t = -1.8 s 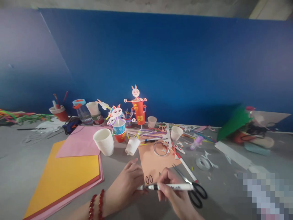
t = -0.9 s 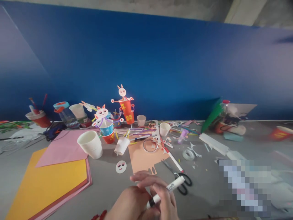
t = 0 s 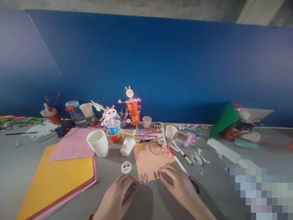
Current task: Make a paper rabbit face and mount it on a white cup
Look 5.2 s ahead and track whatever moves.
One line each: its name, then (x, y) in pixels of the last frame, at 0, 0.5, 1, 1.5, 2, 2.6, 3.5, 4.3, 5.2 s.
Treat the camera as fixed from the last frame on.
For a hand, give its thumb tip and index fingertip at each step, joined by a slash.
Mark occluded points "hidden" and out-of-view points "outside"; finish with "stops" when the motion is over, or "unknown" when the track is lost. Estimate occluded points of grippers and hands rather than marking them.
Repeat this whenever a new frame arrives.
white marker with red ends: (179, 163) (179, 163) (179, 163) (179, 163) (179, 163) (179, 163) (179, 163) (180, 160) (153, 183)
left hand: (135, 190)/(137, 189) (133, 174)/(137, 169) (133, 174)/(135, 169) (132, 173)/(135, 168) (132, 174)/(136, 168) (138, 184)/(141, 189) (128, 175)/(128, 179) (129, 177)/(132, 180) (141, 183)/(143, 185)
right hand: (166, 176)/(161, 173) (155, 182)/(151, 176) (156, 181)/(155, 177) (154, 179)/(155, 176) (153, 178)/(154, 176) (180, 146)/(177, 147) (182, 151)/(181, 154) (178, 157)/(180, 160) (151, 187)/(150, 187)

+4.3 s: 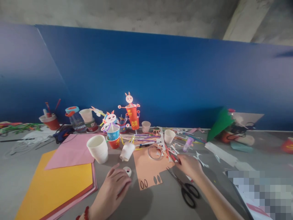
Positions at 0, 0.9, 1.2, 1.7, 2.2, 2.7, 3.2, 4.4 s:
white marker with red ends: (179, 164) (153, 188) (162, 183) (164, 186) (201, 161) (157, 178) (156, 178) (155, 180)
left hand: (129, 183)/(132, 186) (141, 189)/(144, 191) (144, 189)/(146, 194) (153, 204)/(152, 201) (131, 183)/(127, 205) (138, 168)/(138, 171) (139, 179)/(141, 181) (141, 182)/(142, 179)
right hand: (178, 161)/(179, 164) (152, 192)/(150, 193) (150, 183)/(152, 188) (148, 184)/(153, 195) (197, 154)/(201, 169) (148, 182)/(150, 182) (150, 181)/(152, 184) (150, 183)/(151, 186)

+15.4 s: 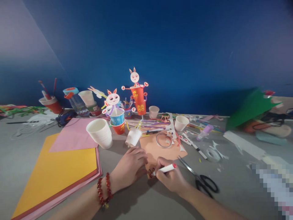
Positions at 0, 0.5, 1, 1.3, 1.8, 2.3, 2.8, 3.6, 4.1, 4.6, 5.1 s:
white marker with red ends: (165, 169) (165, 169) (165, 169) (165, 169) (165, 169) (165, 169) (171, 166) (169, 168) stops
right hand: (159, 172)/(160, 175) (159, 172)/(160, 175) (159, 172)/(159, 175) (159, 172)/(160, 175) (159, 171)/(160, 175) (159, 172)/(160, 175) (162, 167)/(163, 170) (162, 169)/(165, 172) (162, 169)/(164, 173) (162, 170)/(163, 174) (163, 172)/(165, 175)

